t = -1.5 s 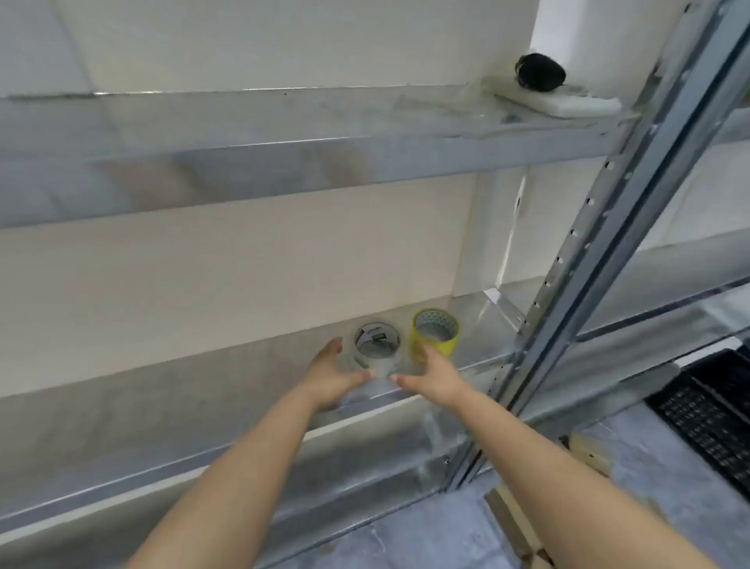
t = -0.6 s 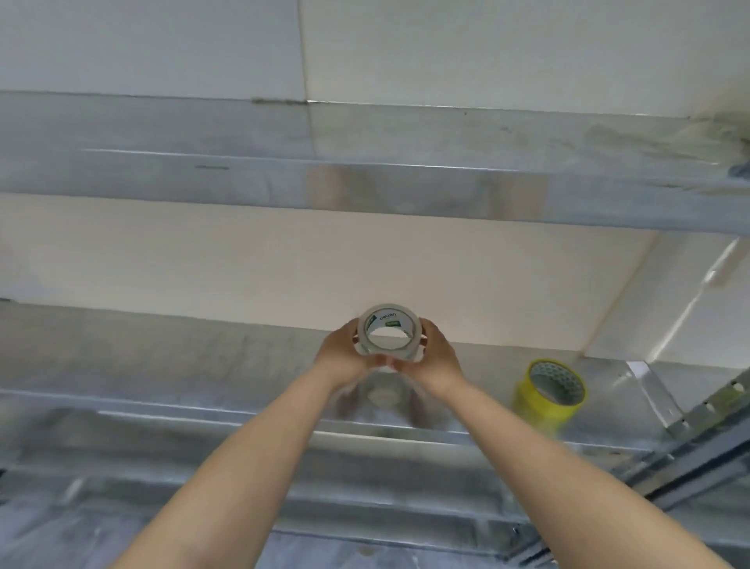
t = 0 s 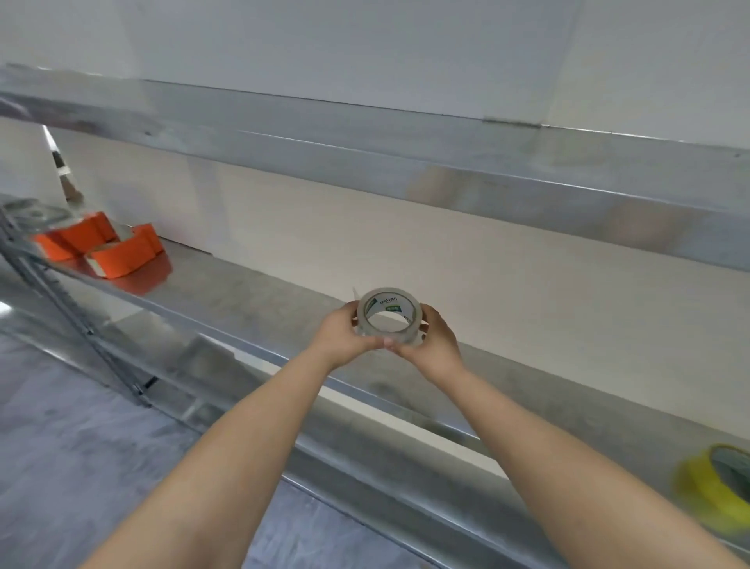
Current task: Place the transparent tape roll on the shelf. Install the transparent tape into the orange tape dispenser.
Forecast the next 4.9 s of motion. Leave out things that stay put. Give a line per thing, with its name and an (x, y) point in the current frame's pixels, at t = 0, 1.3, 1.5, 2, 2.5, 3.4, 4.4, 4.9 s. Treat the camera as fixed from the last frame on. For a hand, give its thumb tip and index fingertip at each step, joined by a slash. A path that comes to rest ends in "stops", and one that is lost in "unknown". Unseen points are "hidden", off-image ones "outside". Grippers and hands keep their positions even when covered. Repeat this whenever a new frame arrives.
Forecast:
transparent tape roll: (389, 317) (171, 262) (158, 256) (150, 265) (156, 270) stops
orange tape dispenser: (127, 253) (127, 253) (127, 253) (127, 253) (127, 253) (135, 251) (108, 217) (109, 232)
empty tape core: (101, 260) (101, 260) (101, 260) (101, 260) (101, 260) (92, 250) (35, 217) (18, 203)
left hand: (391, 342)/(373, 308) (178, 279)/(163, 262) (164, 271)/(150, 254) (148, 281)/(155, 264) (143, 276)/(149, 254) (93, 270)/(106, 265) (74, 221)/(79, 222) (76, 228)/(91, 230)
right hand: (381, 340)/(404, 308) (163, 278)/(179, 252) (149, 272)/(166, 248) (132, 280)/(161, 263) (144, 284)/(190, 264) (98, 264)/(116, 251) (63, 248)/(74, 235) (67, 231)/(76, 227)

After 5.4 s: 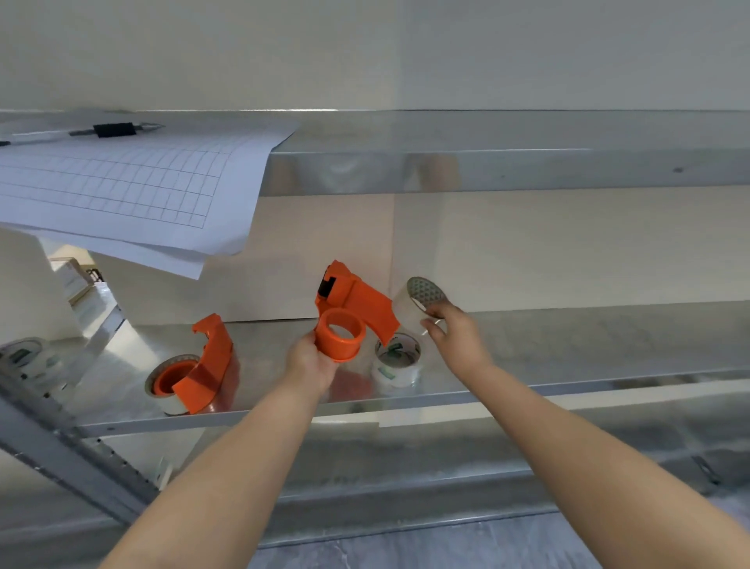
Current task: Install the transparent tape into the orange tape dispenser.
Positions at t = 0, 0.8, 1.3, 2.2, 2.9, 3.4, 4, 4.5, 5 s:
transparent tape roll: (397, 359) (397, 359) (395, 350) (341, 329) (333, 341) (335, 368) (315, 361) (312, 354) (322, 367)
orange tape dispenser: (353, 310) (353, 309) (312, 319) (348, 297) (343, 320) (359, 342) (339, 326) (341, 325) (330, 330)
empty tape core: (420, 305) (468, 350) stops
left hand: (319, 331)/(329, 324) (321, 330)/(330, 322) (277, 335)/(293, 325) (360, 330)/(349, 318) (357, 360)/(327, 331) (362, 386)/(327, 359) (338, 388)/(307, 352) (330, 352)/(306, 337) (312, 348)/(324, 349)
right hand: (426, 322)/(427, 313) (456, 364)/(458, 344) (392, 360)/(395, 347) (362, 317)/(347, 323) (342, 299)/(342, 314) (363, 261)/(356, 272) (359, 310)/(362, 313) (372, 304)/(352, 326) (341, 347)/(336, 351)

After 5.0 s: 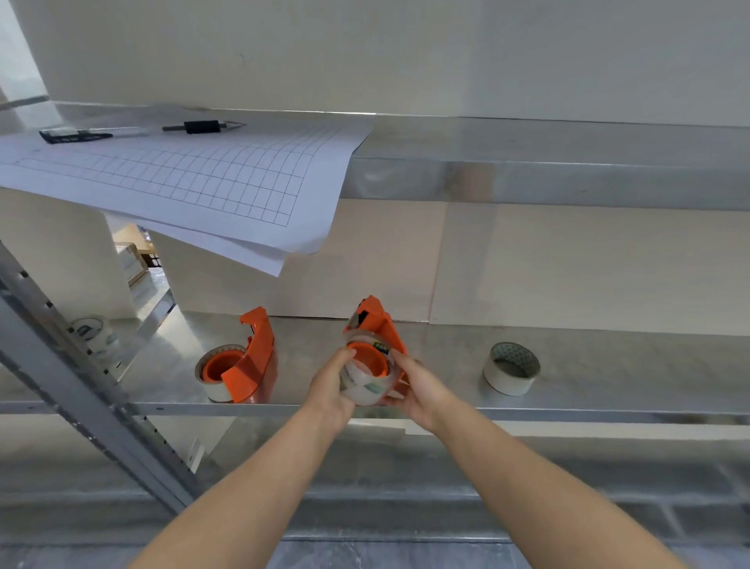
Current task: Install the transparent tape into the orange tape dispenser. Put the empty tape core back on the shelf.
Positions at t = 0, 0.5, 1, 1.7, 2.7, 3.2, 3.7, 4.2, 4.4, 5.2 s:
orange tape dispenser: (376, 334) (376, 335) (381, 350) stops
empty tape core: (511, 368) (511, 368) (511, 368) (517, 368) outside outside outside outside outside outside
left hand: (358, 350)/(369, 352) (341, 351)/(349, 369) (368, 328)/(349, 320) (506, 391)/(482, 353) outside outside outside outside outside outside
right hand: (387, 353)/(379, 356) (386, 342)/(386, 355) (407, 342)/(422, 344) (506, 394)/(543, 371) outside outside outside outside outside outside

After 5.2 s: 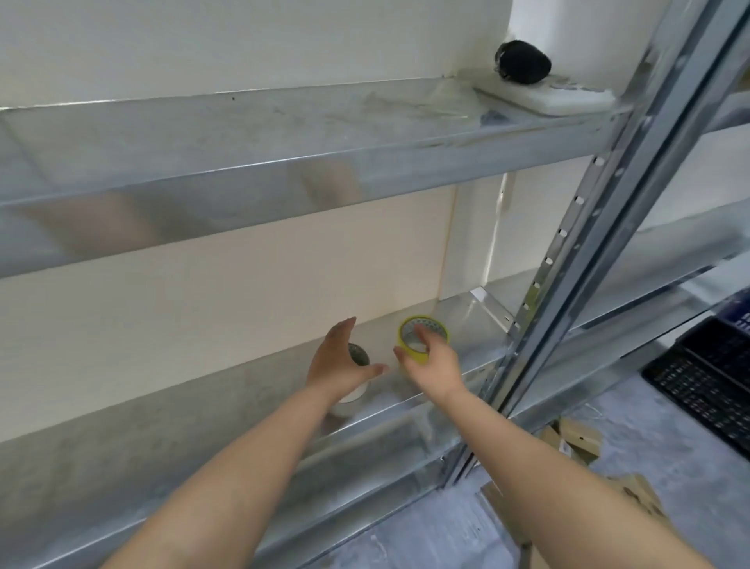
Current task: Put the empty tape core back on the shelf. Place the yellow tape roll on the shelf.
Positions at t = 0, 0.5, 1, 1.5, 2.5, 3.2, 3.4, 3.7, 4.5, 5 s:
yellow tape roll: (422, 338) (421, 344) (380, 313) (160, 373) outside outside outside outside outside outside
left hand: (389, 366)/(352, 317) (436, 361)/(392, 318) (394, 331)/(365, 307) (166, 396)/(122, 371) outside outside outside outside outside outside
right hand: (394, 349)/(413, 327) (421, 367)/(434, 337) (374, 344)/(399, 299) (143, 409)/(168, 361) outside outside outside outside outside outside

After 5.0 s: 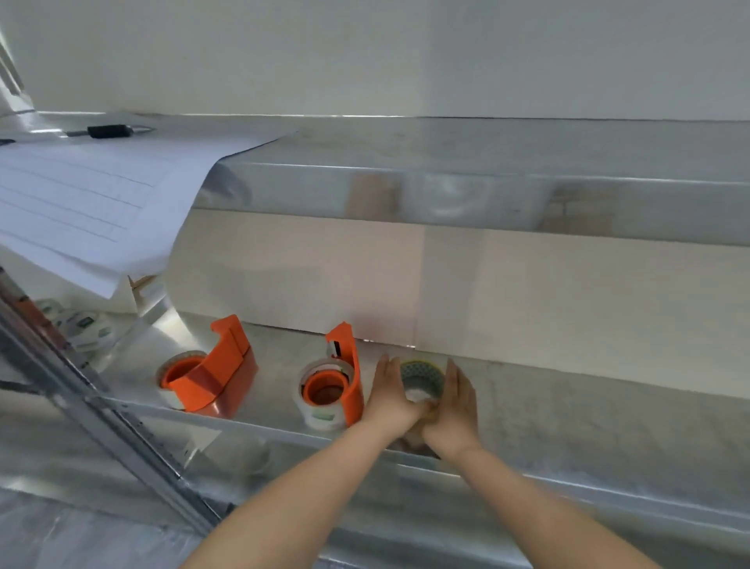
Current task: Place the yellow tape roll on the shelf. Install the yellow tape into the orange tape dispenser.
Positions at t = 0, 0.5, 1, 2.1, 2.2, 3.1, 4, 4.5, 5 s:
yellow tape roll: (421, 382) (415, 390) (415, 390) (415, 390) (415, 390) (415, 390) (415, 390) (412, 347) (322, 317)
orange tape dispenser: (213, 367) (213, 367) (214, 364) (249, 323) (249, 324) (356, 309) (375, 317) (309, 313) (313, 287)
empty tape core: (179, 378) (179, 378) (182, 379) (205, 343) (207, 348) (465, 348) (490, 419) stops
left hand: (439, 398)/(398, 356) (269, 323)/(247, 299) (179, 373)/(171, 367) (213, 322)/(224, 328) (200, 309)/(221, 325) (307, 323)/(327, 316) (333, 335)/(339, 333) (259, 327)/(277, 319) (289, 287)/(314, 291)
right hand: (411, 413)/(451, 360) (280, 351)/(321, 311) (167, 400)/(205, 347) (209, 370)/(217, 351) (217, 370)/(224, 360) (459, 374)/(462, 359) (440, 421)/(440, 383) (409, 355)/(409, 352) (317, 344)/(323, 330)

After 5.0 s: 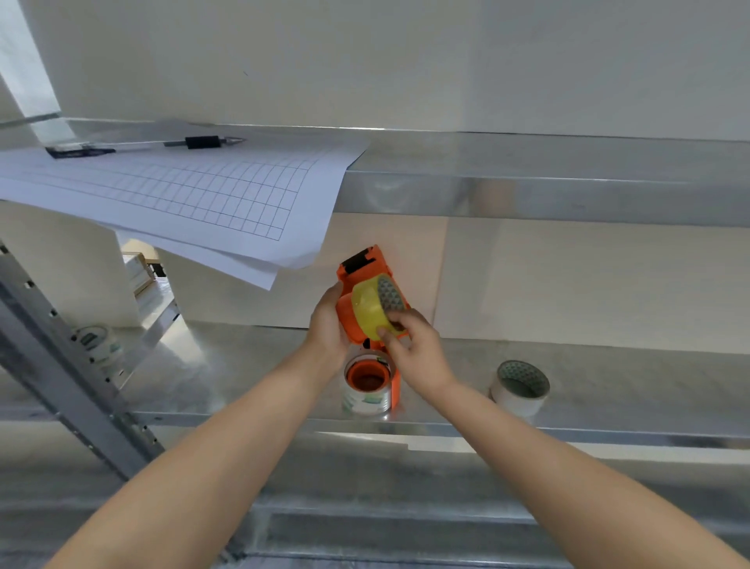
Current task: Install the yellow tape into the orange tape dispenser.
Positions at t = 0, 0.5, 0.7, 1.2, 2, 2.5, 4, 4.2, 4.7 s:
yellow tape roll: (379, 307) (355, 307) (354, 310) (343, 314) (315, 333) (295, 345) (277, 371) (286, 374) (278, 382)
orange tape dispenser: (364, 282) (372, 284) (368, 287) (366, 291) (335, 343) (322, 355) (292, 344) (300, 347) (291, 356)
left hand: (346, 283)/(372, 284) (377, 310)/(369, 296) (373, 318)/(362, 299) (360, 337)/(350, 309) (325, 358)/(315, 330) (307, 360)/(296, 341) (266, 356)/(281, 357) (268, 355)/(279, 380) (262, 363)/(257, 382)
right hand: (379, 332)/(380, 319) (368, 330)/(374, 303) (368, 312)/(365, 285) (356, 310)/(352, 306) (350, 282)/(348, 285) (349, 270)/(347, 271) (305, 356)/(299, 359) (305, 361)/(296, 357) (292, 365)/(298, 359)

